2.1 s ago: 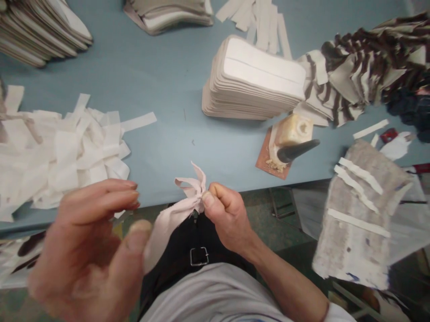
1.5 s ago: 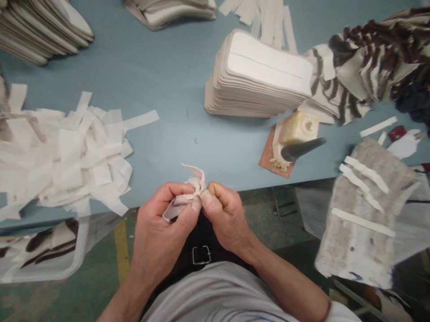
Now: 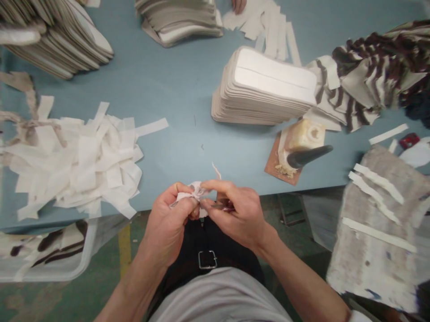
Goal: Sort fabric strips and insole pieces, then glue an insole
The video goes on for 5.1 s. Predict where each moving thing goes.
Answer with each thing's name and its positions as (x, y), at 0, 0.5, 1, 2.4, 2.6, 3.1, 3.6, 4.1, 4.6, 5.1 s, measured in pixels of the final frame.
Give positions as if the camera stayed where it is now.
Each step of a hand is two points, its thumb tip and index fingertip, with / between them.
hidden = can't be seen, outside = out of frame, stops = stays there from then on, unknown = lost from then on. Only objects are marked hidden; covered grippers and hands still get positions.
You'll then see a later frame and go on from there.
pale pink fabric strip: (195, 192) (198, 191) (199, 189) (196, 193) (193, 191) (190, 190) (191, 199) (197, 182) stops
small pink-handled thread snips: (220, 205) (226, 189) (223, 181) (221, 185) (221, 188) (223, 190) (220, 196) (218, 194) (220, 194) (219, 187)
left hand: (200, 200)/(191, 206) (200, 198)/(194, 202) (201, 199)/(197, 187) (192, 186)/(195, 196) (199, 195)/(194, 206) (186, 192)/(180, 204) (186, 204)/(182, 213) (182, 200)/(183, 204) (187, 192)/(190, 189) (193, 185)/(194, 185)
right hand: (202, 201)/(198, 196) (205, 189)/(209, 200) (201, 189)/(212, 200) (197, 189)/(201, 196) (194, 189)/(200, 196) (195, 193)/(199, 198) (188, 192)/(201, 210) (193, 185)/(205, 204) (199, 184)/(205, 200) (199, 175)/(205, 196)

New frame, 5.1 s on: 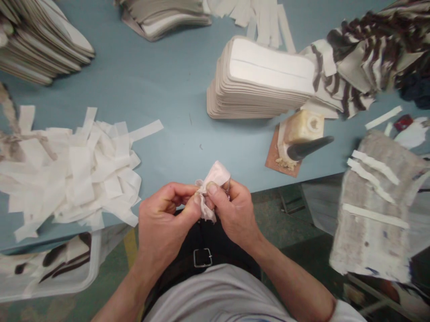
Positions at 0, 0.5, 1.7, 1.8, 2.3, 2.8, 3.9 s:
pale pink fabric strip: (206, 190) (203, 187) (202, 193) (203, 193) (204, 194) (201, 193) (221, 191)
small pink-handled thread snips: (228, 195) (226, 188) (221, 205) (221, 205) (222, 207) (214, 204) hidden
left hand: (201, 195)/(202, 194) (200, 188)/(197, 191) (197, 198)/(199, 199) (197, 199)/(200, 200) (198, 202)/(201, 202) (192, 203)/(199, 203) (217, 204)/(217, 205)
right hand: (206, 184)/(214, 203) (205, 179)/(215, 199) (207, 207)/(218, 227) (208, 207)/(218, 227) (208, 206)/(220, 228) (206, 206)/(208, 219) (219, 199)/(232, 212)

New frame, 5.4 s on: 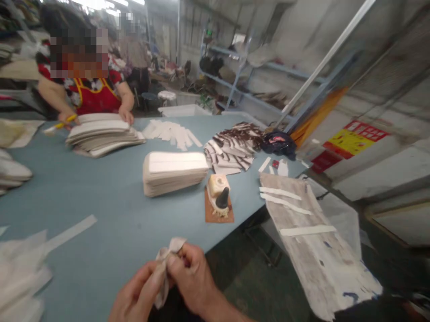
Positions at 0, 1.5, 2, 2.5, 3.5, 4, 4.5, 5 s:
pale pink fabric strip: (167, 259) (164, 250) (158, 248) (156, 258) (155, 265) (150, 270) (152, 269) (149, 264)
small pink-handled thread snips: hidden (177, 249) (173, 251) hidden hidden (174, 264) (175, 261) (176, 258)
right hand: (164, 265)/(170, 278) (163, 251)/(172, 261) (159, 253)/(171, 261) (158, 257)/(169, 281) (159, 263)/(173, 279) (160, 266)/(173, 275) (159, 265)/(176, 274) (162, 262)/(177, 272)

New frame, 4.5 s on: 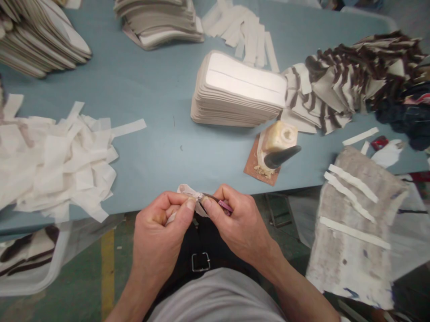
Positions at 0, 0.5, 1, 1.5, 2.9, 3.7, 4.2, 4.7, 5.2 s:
pale pink fabric strip: (192, 197) (190, 191) (186, 188) (188, 190) (192, 200) (188, 200) (188, 196) (192, 200) (194, 201)
small pink-handled thread snips: (220, 202) (220, 200) (218, 200) (218, 199) (219, 198) (203, 204) (208, 206) (211, 206) (216, 210)
left hand: (194, 198)/(190, 211) (193, 198)/(195, 206) (192, 204)/(195, 204) (194, 204)/(197, 205) (189, 207)/(190, 210) (190, 206)/(188, 213) (189, 211)/(193, 211) (192, 213)/(196, 214) (199, 215)/(197, 220)
right hand: (201, 198)/(218, 215) (204, 196)/(218, 213) (200, 198)/(218, 212) (200, 198)/(220, 211) (209, 200)/(219, 221) (199, 209)/(208, 228) (196, 211)/(210, 228) (200, 208)/(216, 224) (199, 210)/(221, 223)

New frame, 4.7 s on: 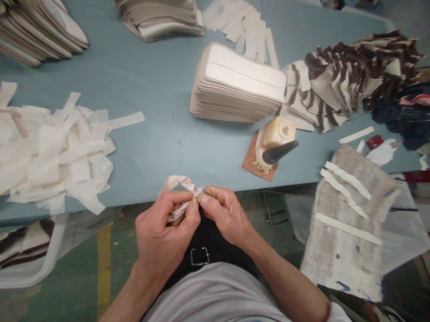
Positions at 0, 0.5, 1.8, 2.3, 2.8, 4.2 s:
pale pink fabric strip: (189, 188) (191, 190) (192, 194) (196, 199) (218, 192) (70, 191)
small pink-handled thread snips: (208, 194) (213, 198) (213, 204) (215, 207) (241, 181) (119, 164)
left hand: (189, 200)/(193, 202) (196, 202)/(194, 208) (191, 206)/(191, 214) (195, 208)/(193, 219) (210, 198)/(201, 207) (26, 176)/(46, 203)
right hand: (197, 195)/(213, 212) (197, 198)/(218, 211) (206, 201)/(201, 199) (213, 201)/(209, 209) (227, 184)/(222, 181) (81, 166)/(108, 171)

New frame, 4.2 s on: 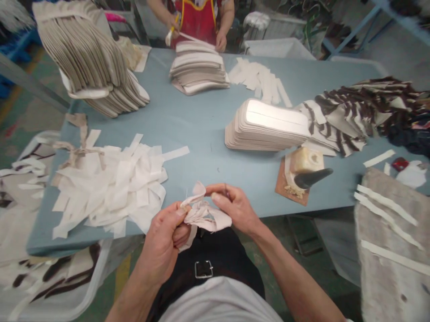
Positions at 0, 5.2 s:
pale pink fabric strip: (202, 213) (197, 163)
small pink-handled thread snips: (227, 192) (329, 182)
left hand: (190, 202)/(184, 222) (210, 189)/(200, 190)
right hand: (212, 194)/(209, 197) (276, 190)/(271, 191)

